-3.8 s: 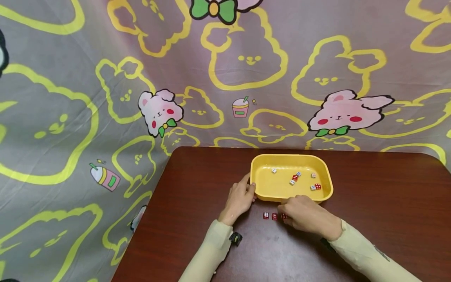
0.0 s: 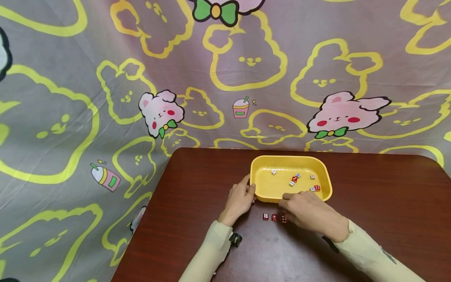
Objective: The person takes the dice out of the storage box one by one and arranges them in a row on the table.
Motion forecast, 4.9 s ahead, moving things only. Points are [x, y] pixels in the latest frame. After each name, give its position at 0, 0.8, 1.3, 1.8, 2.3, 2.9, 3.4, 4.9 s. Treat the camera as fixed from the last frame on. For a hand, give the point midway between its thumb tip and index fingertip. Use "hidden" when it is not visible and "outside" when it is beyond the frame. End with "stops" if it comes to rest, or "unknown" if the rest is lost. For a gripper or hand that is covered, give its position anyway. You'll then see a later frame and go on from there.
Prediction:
right hand: [285, 214] [288, 208] [290, 200] [291, 195] [294, 192] [294, 186] [296, 182] [298, 173]

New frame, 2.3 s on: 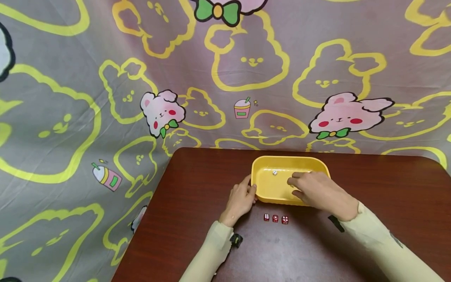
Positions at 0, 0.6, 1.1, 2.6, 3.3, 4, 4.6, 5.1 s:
right hand: [295, 192] [296, 186] [298, 183] [299, 174] [295, 173] [294, 169] [294, 173] [293, 174]

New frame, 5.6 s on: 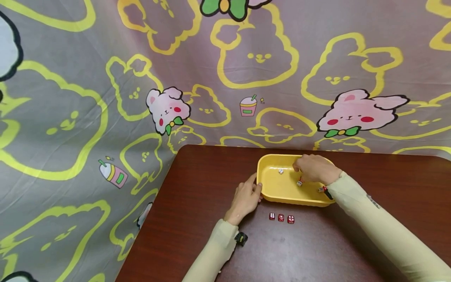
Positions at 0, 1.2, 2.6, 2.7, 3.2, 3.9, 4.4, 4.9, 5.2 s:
red die: [302, 179] [299, 175] [299, 170] [299, 169] [299, 169] [298, 173] [299, 177] [301, 182] [301, 186]
right hand: [301, 176] [305, 176] [302, 171] [302, 171] [301, 171] [299, 177] [299, 182] [301, 186] [301, 190]

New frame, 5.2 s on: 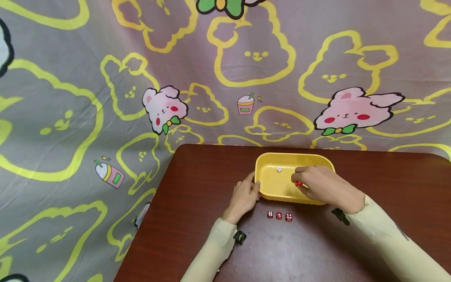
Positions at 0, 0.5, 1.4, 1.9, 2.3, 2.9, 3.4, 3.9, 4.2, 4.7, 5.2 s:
red die: [299, 184] [300, 189] [300, 200] [300, 205] [300, 209] [299, 213] [299, 216] stops
right hand: [299, 188] [302, 192] [300, 205] [301, 208] [302, 212] [302, 217] [301, 220] stops

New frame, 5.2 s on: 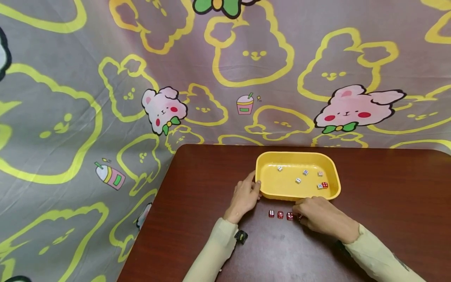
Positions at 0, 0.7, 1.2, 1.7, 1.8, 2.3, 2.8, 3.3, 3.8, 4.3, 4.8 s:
right hand: [302, 221] [301, 221] [302, 219] [302, 217] [303, 216] [309, 208] [315, 197] [316, 188] [320, 186] [324, 184] [323, 184]

